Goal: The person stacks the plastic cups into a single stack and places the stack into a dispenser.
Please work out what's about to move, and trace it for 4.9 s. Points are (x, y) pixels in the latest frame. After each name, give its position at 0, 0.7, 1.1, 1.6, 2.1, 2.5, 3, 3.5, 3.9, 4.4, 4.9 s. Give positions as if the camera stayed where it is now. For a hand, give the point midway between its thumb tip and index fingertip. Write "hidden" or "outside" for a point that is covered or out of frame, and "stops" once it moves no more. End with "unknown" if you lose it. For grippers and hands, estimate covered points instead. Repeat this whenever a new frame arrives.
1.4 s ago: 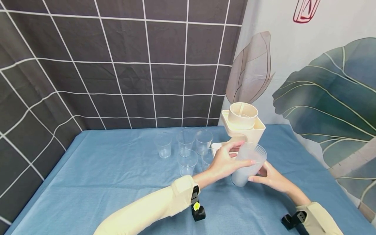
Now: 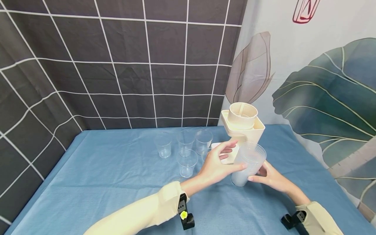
left hand: (244, 153) (230, 156) (219, 159) (205, 158) (191, 153) (183, 150) (173, 148) (162, 144) (158, 141) stops

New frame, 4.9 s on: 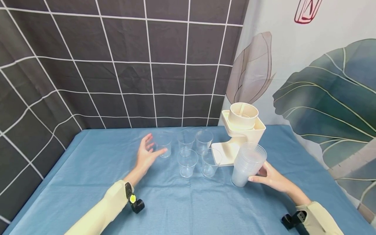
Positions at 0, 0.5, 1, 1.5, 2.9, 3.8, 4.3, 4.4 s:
clear plastic cup: (164, 145) (164, 145) (164, 145) (164, 145) (164, 148) (170, 146) (175, 145) (176, 145)
left hand: (160, 142) (161, 141) (164, 143) (164, 145) (165, 146) (171, 143) (176, 142) (177, 142)

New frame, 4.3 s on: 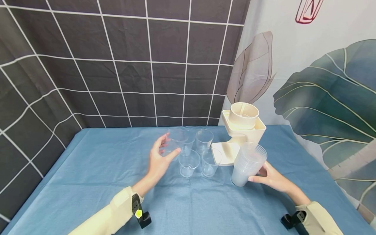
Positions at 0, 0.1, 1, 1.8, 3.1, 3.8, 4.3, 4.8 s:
clear plastic cup: (176, 144) (177, 144) (182, 143) (186, 143) (214, 139) (231, 134) (241, 133) (250, 135)
left hand: (176, 141) (177, 141) (183, 141) (188, 141) (215, 139) (232, 135) (242, 133) (248, 135)

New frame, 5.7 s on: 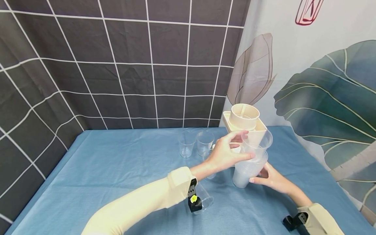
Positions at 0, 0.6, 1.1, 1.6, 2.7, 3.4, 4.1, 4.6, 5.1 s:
clear plastic cup: (255, 144) (256, 151) (254, 159) (253, 161) hidden hidden hidden hidden hidden
clear plastic cup: (203, 197) (203, 197) (203, 197) (203, 197) (203, 197) (198, 192) (196, 179) (191, 170) (191, 168)
left hand: (254, 143) (255, 148) (254, 151) (244, 153) (203, 195) (201, 191) (196, 182) (193, 171) (192, 169)

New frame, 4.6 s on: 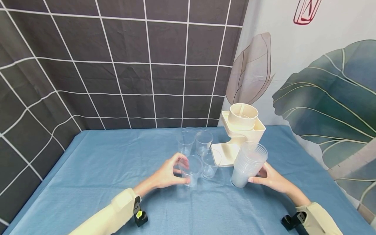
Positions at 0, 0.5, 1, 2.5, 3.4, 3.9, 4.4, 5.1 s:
clear plastic cup: (190, 170) (189, 168) (188, 167) (207, 150) (222, 147) (234, 145) (240, 139) (248, 131)
left hand: (192, 171) (191, 169) (191, 163) (208, 149) (223, 145) (233, 145) (239, 140) (246, 131)

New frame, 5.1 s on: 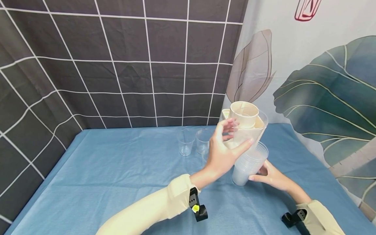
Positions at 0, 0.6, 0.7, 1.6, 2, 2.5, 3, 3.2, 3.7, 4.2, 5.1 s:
clear plastic cup: (248, 130) (251, 131) (252, 131) (256, 137) (257, 140) (257, 145) (256, 149) (256, 150) (255, 154) (253, 158) (251, 159)
left hand: (246, 129) (250, 131) (251, 132) (255, 136) (256, 138) (256, 143) (255, 146) stops

